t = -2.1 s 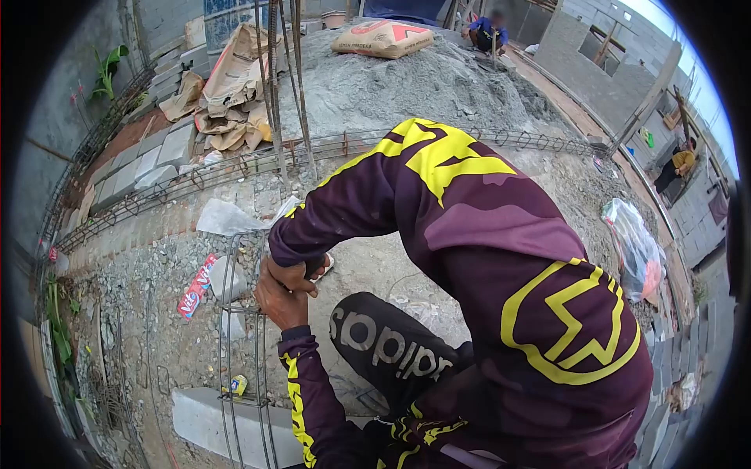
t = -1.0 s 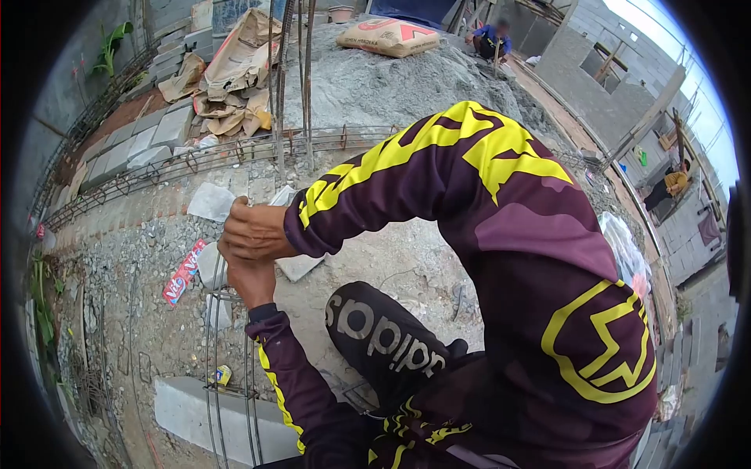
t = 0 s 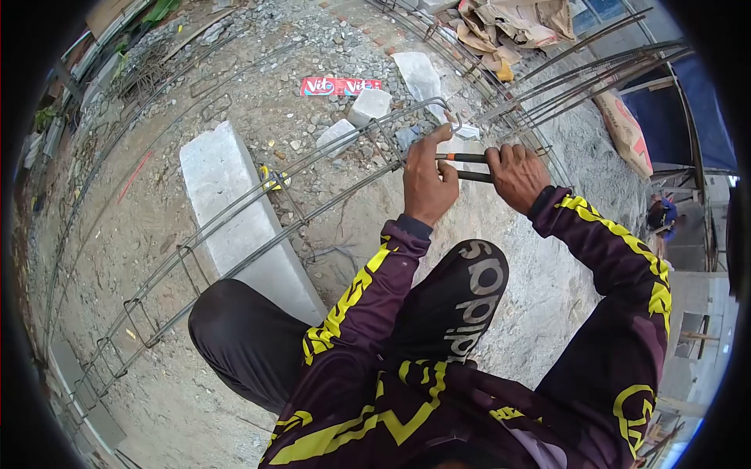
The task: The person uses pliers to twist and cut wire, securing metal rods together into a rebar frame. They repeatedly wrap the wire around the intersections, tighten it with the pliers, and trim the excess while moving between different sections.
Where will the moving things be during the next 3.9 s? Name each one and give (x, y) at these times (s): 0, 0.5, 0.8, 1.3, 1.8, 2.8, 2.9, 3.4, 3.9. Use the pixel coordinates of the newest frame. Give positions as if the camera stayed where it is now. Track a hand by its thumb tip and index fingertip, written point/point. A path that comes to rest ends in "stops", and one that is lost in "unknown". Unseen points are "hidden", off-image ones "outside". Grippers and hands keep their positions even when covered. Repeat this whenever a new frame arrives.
pliers with black and orange handles: (452, 165) (446, 163) (458, 160) (464, 161) (471, 163) (481, 215) (458, 216) (428, 211) (422, 215)
short thin tie wire: hidden hidden hidden hidden hidden (492, 201) (470, 191) (455, 187) (473, 180)
left hand: (446, 161)/(445, 127) (461, 136)/(455, 135) (475, 136)/(455, 157) (465, 174)/(463, 153) (406, 110)/(398, 81) (485, 200)/(481, 217) (475, 196)/(469, 209) (455, 185)/(455, 201) (465, 185)/(476, 200)
right hand: (496, 166)/(499, 160) (487, 166)/(496, 162) (491, 167)/(487, 160) (483, 191)/(489, 178) (500, 196)/(504, 196) (488, 236)/(489, 229) (470, 244)/(462, 240) (449, 217)/(449, 206) (477, 160)/(458, 152)

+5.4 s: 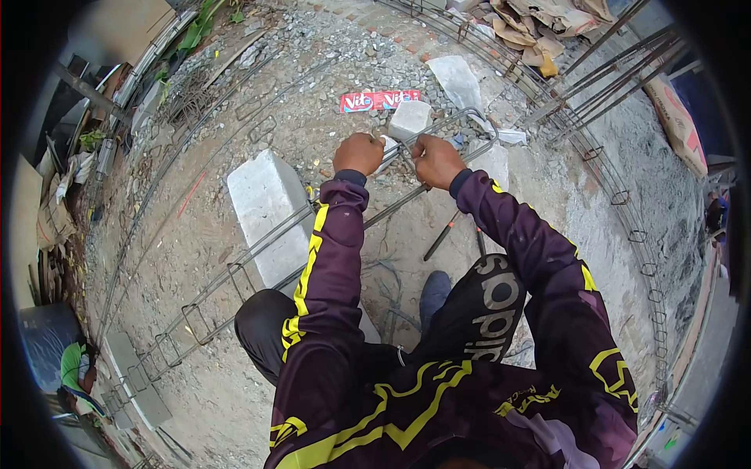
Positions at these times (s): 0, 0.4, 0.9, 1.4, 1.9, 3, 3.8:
short thin tie wire: (397, 143) (396, 145) (400, 147) (398, 145) (401, 136) (412, 143) (411, 142)
left hand: (382, 139)/(371, 147) (392, 142)/(396, 144) (394, 142)/(393, 139) (400, 135)/(400, 137) (400, 139)/(396, 140) (389, 136)/(389, 139) (392, 136)/(397, 138)
right hand: (420, 161)/(417, 157) (408, 155)/(410, 150) (410, 163)/(411, 159) (411, 147)/(412, 145) (406, 133)/(401, 128) (445, 153)/(443, 144) (439, 162)/(442, 156)

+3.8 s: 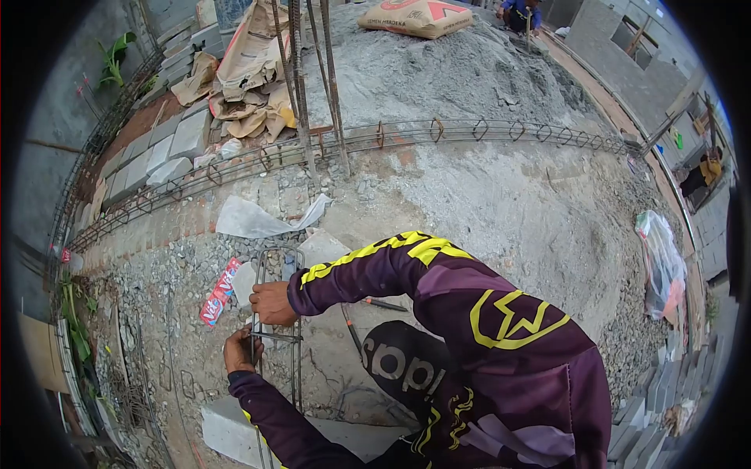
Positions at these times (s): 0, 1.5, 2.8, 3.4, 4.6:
pliers with black and orange handles: (358, 312) (358, 312) (358, 312) (358, 312) (320, 273)
short thin tie wire: (255, 324) (252, 333) (248, 336) (241, 349) (241, 373)
left hand: (242, 332)/(248, 325) (242, 332)/(241, 326) (257, 348)/(239, 349) (244, 355)/(232, 352) (277, 330)/(281, 312)
right hand: (281, 318)/(278, 312) (260, 326)/(258, 328) (251, 317)/(244, 308) (300, 299)/(300, 284) (330, 316)/(337, 310)

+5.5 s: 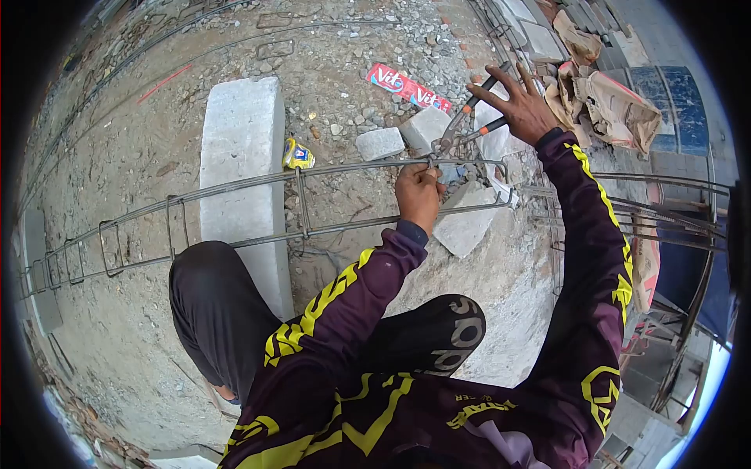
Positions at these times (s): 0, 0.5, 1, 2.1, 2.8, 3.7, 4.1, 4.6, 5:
pliers with black and orange handles: (475, 120) (458, 112) (455, 111) (462, 112) (462, 172) hidden hidden (467, 141) hidden
short thin tie wire: (431, 163) (427, 160) (426, 161) (428, 160) (410, 170) hidden hidden hidden hidden
left hand: (434, 170)/(430, 167) (431, 171)/(430, 169) (431, 173)/(428, 170) (430, 175)/(430, 171) (436, 178)/(427, 176) (496, 135)/(489, 132) (501, 134)/(488, 112) (498, 130)/(490, 129) (494, 116)/(472, 83)
right hand: (512, 99)/(469, 85) (492, 77)/(443, 77) (479, 80)/(450, 78) (483, 99)/(476, 99) (482, 202)/(508, 190) (483, 110)/(485, 97) (505, 113)/(501, 101) (481, 96)/(484, 84) (462, 83)/(468, 79)

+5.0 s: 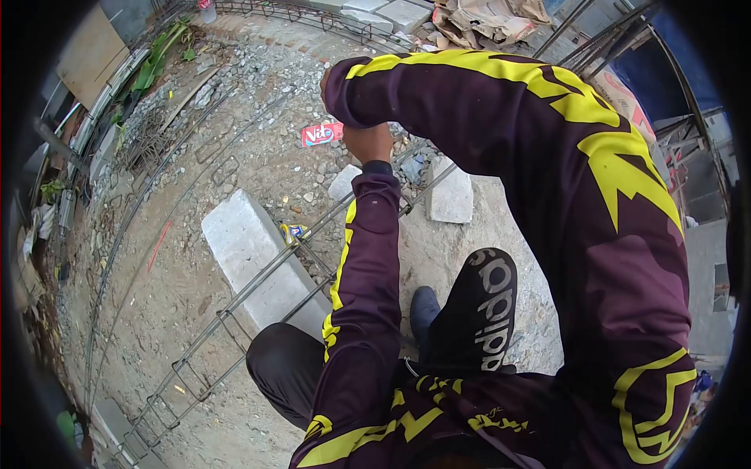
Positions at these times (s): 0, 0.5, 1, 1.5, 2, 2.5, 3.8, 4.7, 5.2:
pliers with black and orange handles: hidden hidden hidden (394, 122) hidden hidden (360, 215) stops
short thin tie wire: hidden hidden hidden hidden hidden hidden (215, 363) (250, 376) (257, 376)
left hand: (388, 107)/(359, 98) (394, 112)/(373, 104) (410, 128)/(393, 108) (326, 110)/(342, 99) unknown
right hand: (350, 105)/(351, 99) (358, 108)/(357, 99) (382, 100)/(378, 90) (449, 147)/(449, 142) unknown

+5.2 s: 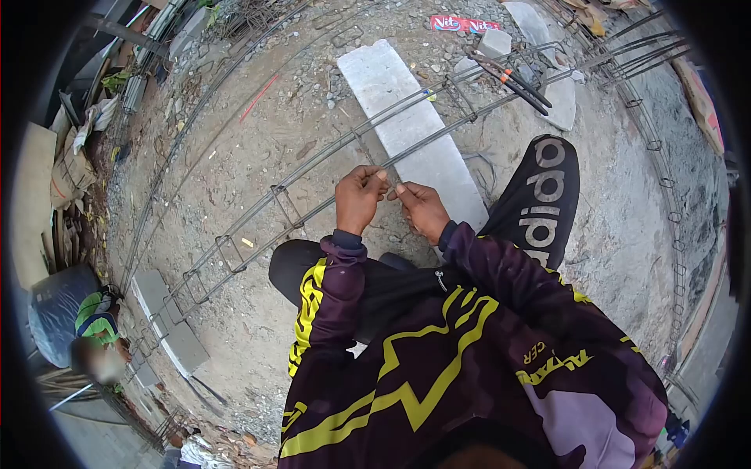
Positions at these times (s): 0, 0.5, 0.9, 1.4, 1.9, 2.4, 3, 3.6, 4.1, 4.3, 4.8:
short thin tie wire: (391, 185) (377, 199) (355, 178) (371, 173) (370, 176) (373, 176) (380, 179) (376, 175) (376, 171) (377, 165) (371, 161)
left hand: (382, 175)/(381, 172) (366, 178)/(374, 178) (345, 166)/(346, 163) (364, 157)/(364, 163) (363, 161)/(363, 161) (371, 164)/(368, 163) (381, 168)/(364, 164) (377, 162)/(364, 162) (375, 163)/(365, 161) (374, 164)/(364, 162) (380, 170)/(365, 164)
right hand: (398, 188)/(391, 200) (386, 212)/(373, 222) (387, 204)/(378, 205) (382, 186)/(373, 184) (378, 181)/(369, 183) (377, 183)/(369, 182) (382, 191)/(374, 180) (380, 188)/(374, 179) (392, 182)/(387, 180) (399, 173)/(391, 170) (388, 151)/(384, 149)

